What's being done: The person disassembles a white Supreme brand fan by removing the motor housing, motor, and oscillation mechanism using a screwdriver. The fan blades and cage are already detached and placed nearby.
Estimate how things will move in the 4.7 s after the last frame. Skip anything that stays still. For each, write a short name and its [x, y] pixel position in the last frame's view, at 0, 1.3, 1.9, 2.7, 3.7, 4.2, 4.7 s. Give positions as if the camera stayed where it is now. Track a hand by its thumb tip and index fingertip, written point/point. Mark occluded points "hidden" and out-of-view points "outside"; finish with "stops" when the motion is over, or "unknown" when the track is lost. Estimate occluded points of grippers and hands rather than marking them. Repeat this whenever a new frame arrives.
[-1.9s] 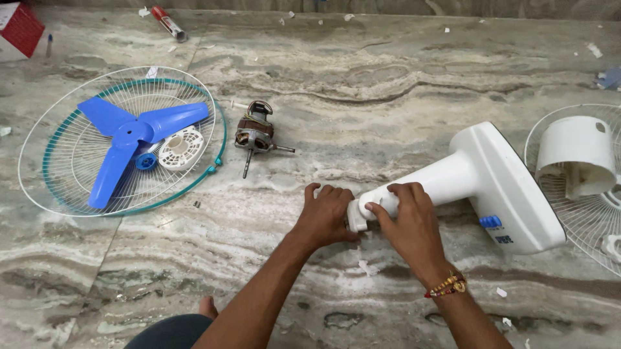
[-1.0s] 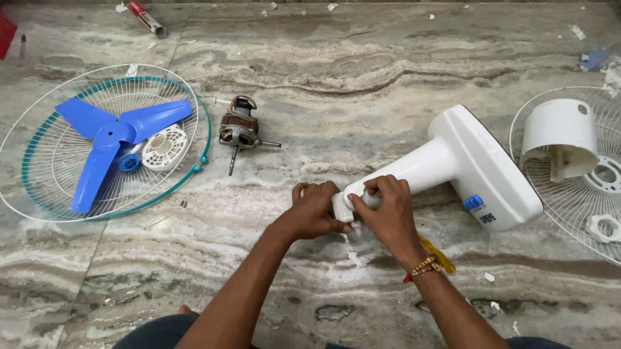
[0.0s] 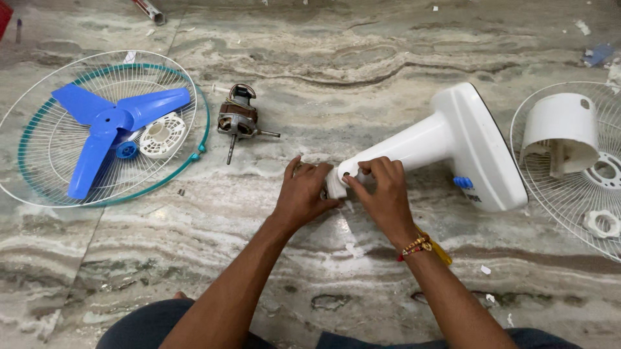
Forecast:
right hand: [347, 180]/[361, 169] [359, 167]/[371, 170] [361, 183]/[347, 169] [343, 179]/[366, 169] [364, 166]/[372, 157] [352, 182]/[351, 164] [356, 174]/[357, 155]

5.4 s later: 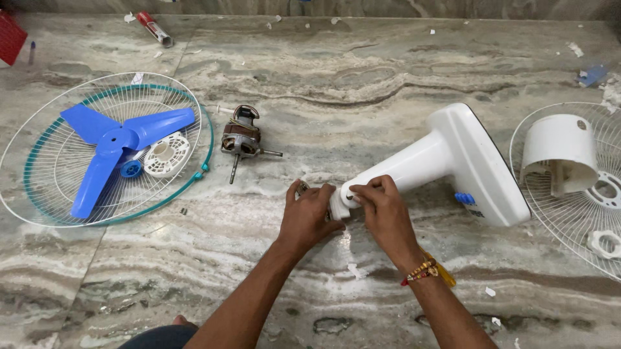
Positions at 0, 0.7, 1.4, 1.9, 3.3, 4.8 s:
right hand: [357, 197]/[350, 186] [368, 184]/[374, 170] [349, 198]/[364, 187] [359, 196]/[357, 179] [353, 199]/[375, 198] [354, 204]/[366, 199]

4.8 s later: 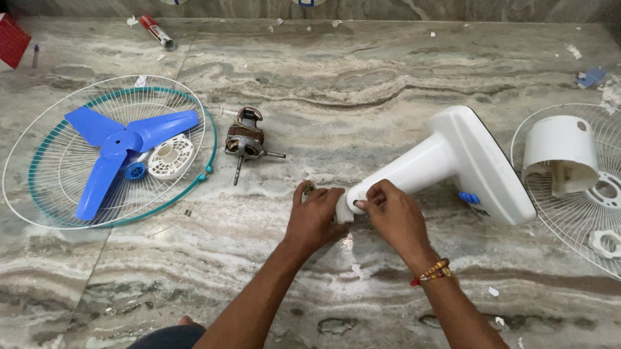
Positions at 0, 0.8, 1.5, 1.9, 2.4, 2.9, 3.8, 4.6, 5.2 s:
right hand: [361, 205]/[372, 200] [372, 185]/[379, 180] [361, 197]/[369, 189] [371, 205]/[357, 193] [373, 193]/[385, 198] [356, 197]/[379, 201] [379, 188]/[379, 184] [374, 205]/[358, 197] [365, 191]/[376, 191]

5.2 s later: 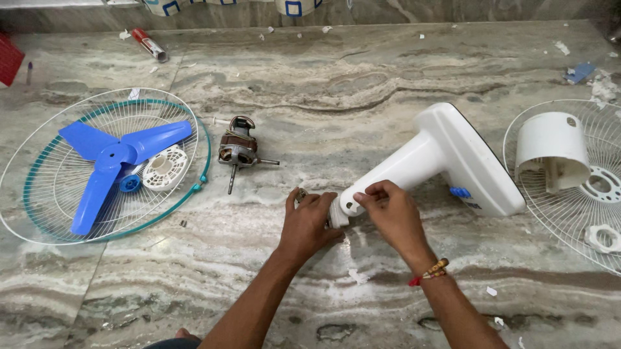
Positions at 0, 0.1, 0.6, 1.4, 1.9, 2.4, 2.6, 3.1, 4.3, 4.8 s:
white fan stand with base: [438, 157] [438, 156] [438, 157] [438, 159] [435, 157] [431, 151] [433, 151] [431, 157] [417, 169] [416, 169]
left hand: [341, 238]/[335, 195] [342, 237]/[334, 194] [338, 237]/[334, 196] [340, 238]/[335, 199] [341, 240]/[333, 200] [340, 232]/[330, 193] [341, 234]/[332, 193] [335, 248]/[336, 203] [323, 258]/[326, 219] [323, 253]/[327, 215]
right hand: [357, 196]/[368, 195] [349, 205]/[367, 198] [364, 209]/[350, 198] [359, 212]/[351, 195] [358, 216]/[359, 194] [349, 227]/[354, 195] [353, 234]/[357, 195] [371, 251]/[376, 201] [347, 242]/[344, 224] [353, 239]/[349, 222]

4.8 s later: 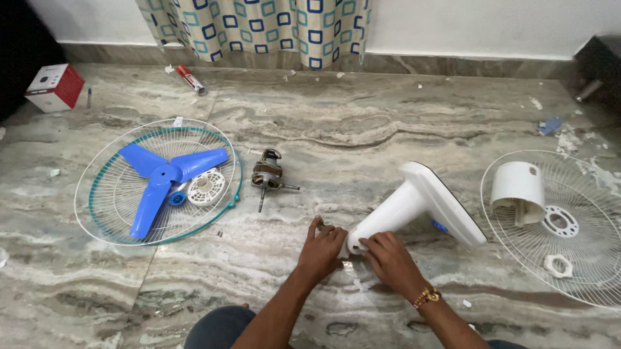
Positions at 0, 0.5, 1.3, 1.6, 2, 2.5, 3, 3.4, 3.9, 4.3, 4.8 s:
right hand: [365, 255]/[362, 241] [356, 245]/[371, 240] [358, 254]/[372, 245] [357, 254]/[367, 240] [362, 239]/[366, 255] [357, 252]/[364, 237] [369, 240]/[373, 238] [360, 244]/[366, 241] [361, 248]/[367, 246] [370, 255]/[359, 246] [358, 248]/[367, 251]

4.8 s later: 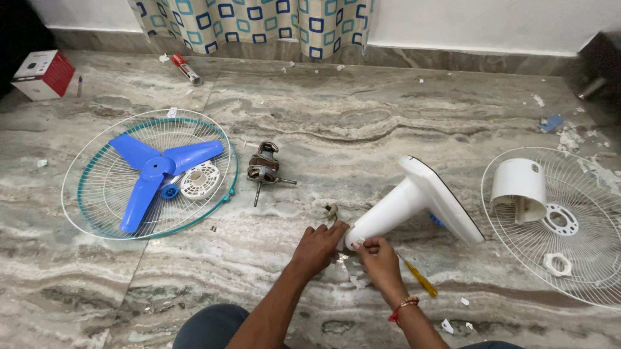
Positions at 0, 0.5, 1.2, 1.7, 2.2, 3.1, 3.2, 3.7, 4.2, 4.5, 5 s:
white fan stand with base: [414, 196] [412, 192] [409, 191] [409, 191] [409, 192] [417, 193] [417, 193] [422, 182] [424, 174] stops
left hand: [334, 257]/[345, 226] [335, 253]/[345, 225] [336, 255]/[344, 225] [335, 255]/[343, 225] [336, 255]/[343, 226] [336, 254]/[345, 224] [336, 255]/[345, 224] [342, 238]/[350, 209] [348, 236]/[352, 206] stops
right hand: [355, 245]/[363, 248] [364, 249]/[355, 240] [359, 241]/[361, 246] [355, 244]/[364, 242] [352, 256]/[365, 231] [362, 250]/[358, 235] [363, 248]/[361, 233] [370, 229]/[370, 216] [368, 222]/[375, 211] [378, 230]/[365, 221] [385, 212]/[391, 208]

